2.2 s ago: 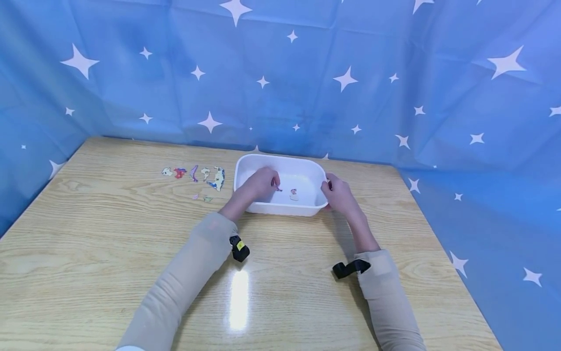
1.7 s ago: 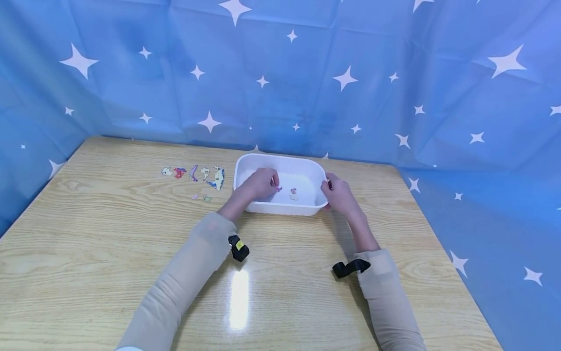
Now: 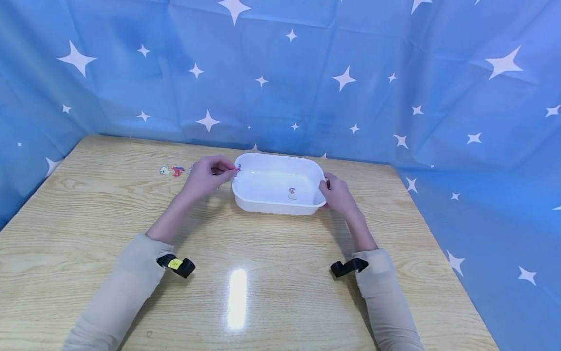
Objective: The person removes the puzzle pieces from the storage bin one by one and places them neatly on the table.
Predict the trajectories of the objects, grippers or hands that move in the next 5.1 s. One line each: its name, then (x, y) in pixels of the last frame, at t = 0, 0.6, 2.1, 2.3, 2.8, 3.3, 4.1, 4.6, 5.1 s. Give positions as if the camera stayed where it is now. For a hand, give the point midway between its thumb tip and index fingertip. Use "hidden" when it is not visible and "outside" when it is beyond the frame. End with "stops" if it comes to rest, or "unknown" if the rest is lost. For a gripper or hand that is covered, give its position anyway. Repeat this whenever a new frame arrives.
small purple puzzle piece: (238, 168) (203, 182) hidden hidden hidden (184, 192) stops
left hand: (242, 172) (207, 185) (196, 181) (207, 179) (241, 175) (272, 178) (299, 188) stops

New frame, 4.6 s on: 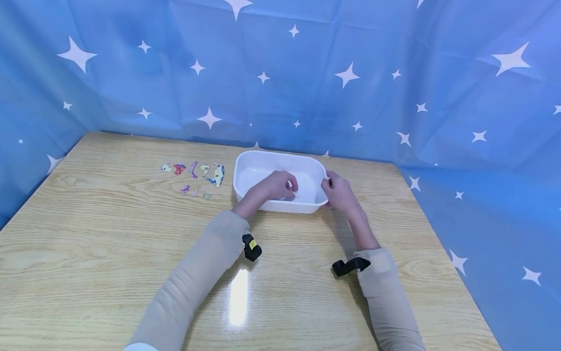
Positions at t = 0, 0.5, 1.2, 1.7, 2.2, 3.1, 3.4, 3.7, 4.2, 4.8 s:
small pale green puzzle piece: (293, 196) (293, 195) (295, 189) (295, 185) (286, 180) (248, 171) (231, 169) (213, 172) (187, 179) (173, 185)
left hand: (302, 194) (302, 191) (302, 185) (305, 187) (296, 182) (257, 172) (240, 170) (219, 172) (193, 180) (178, 187)

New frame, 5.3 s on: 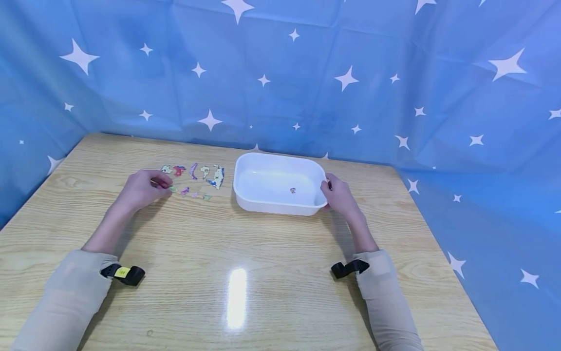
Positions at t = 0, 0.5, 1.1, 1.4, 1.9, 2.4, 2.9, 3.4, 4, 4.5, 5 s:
left hand: (177, 189) (189, 179) (221, 174) (239, 173) (266, 179) (285, 179) (299, 181) (302, 186) (301, 192) stops

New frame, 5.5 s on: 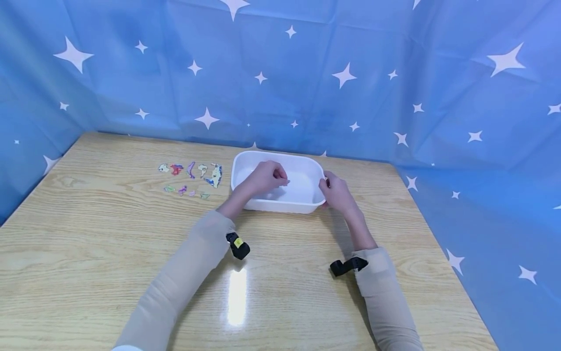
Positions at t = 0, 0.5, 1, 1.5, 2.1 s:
small pink patterned puzzle piece: (288, 181) (275, 172) (247, 167) (207, 171) (165, 181)
left hand: (293, 182) (280, 173) (252, 168) (211, 170) (169, 179)

